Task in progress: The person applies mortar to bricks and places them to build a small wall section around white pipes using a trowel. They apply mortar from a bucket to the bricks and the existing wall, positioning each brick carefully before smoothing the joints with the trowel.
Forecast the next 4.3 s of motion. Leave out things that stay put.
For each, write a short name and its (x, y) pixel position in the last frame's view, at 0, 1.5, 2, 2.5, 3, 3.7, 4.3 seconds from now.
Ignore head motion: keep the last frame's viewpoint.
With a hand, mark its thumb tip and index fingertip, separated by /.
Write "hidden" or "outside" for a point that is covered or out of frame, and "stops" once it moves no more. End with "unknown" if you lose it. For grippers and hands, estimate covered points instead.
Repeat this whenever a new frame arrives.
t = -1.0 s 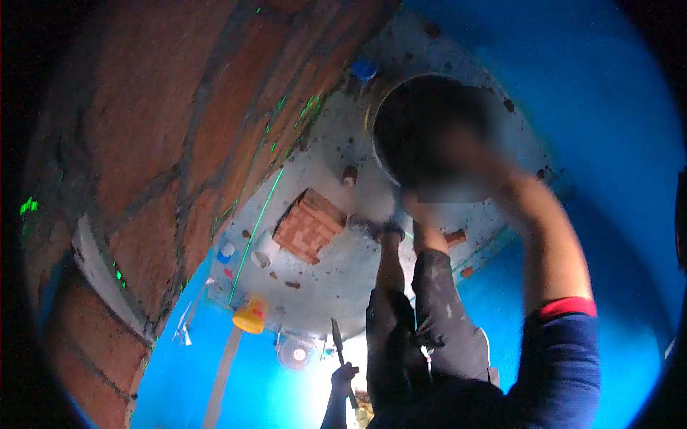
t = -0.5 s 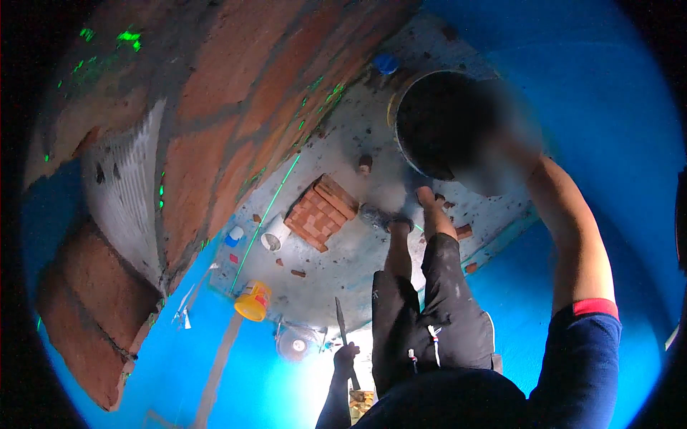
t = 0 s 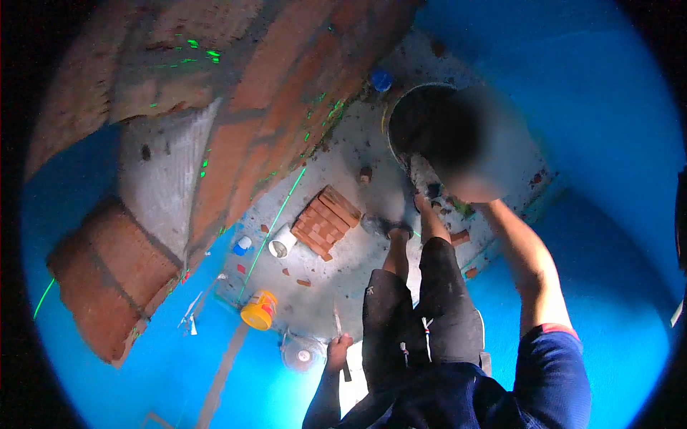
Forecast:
long steel brick cleaver: (341, 341) (155, 332) (155, 338) (154, 332) (152, 335) (160, 334) (168, 341)
trowel with green handle: (437, 187) (85, 214) (115, 202) (131, 187) (144, 202) (89, 292) (110, 312)
left hand: (345, 334)/(350, 340) (157, 324)/(147, 313) (152, 328)/(144, 321) (154, 324)/(144, 314) (153, 327)/(140, 320) (175, 339)/(161, 330) (204, 352)/(196, 356)
right hand: (449, 195)/(451, 190) (122, 220)/(101, 203) (162, 216)/(150, 203) (207, 219)/(185, 209) (209, 225)/(186, 209) (66, 280)/(105, 292) (86, 329)/(151, 342)

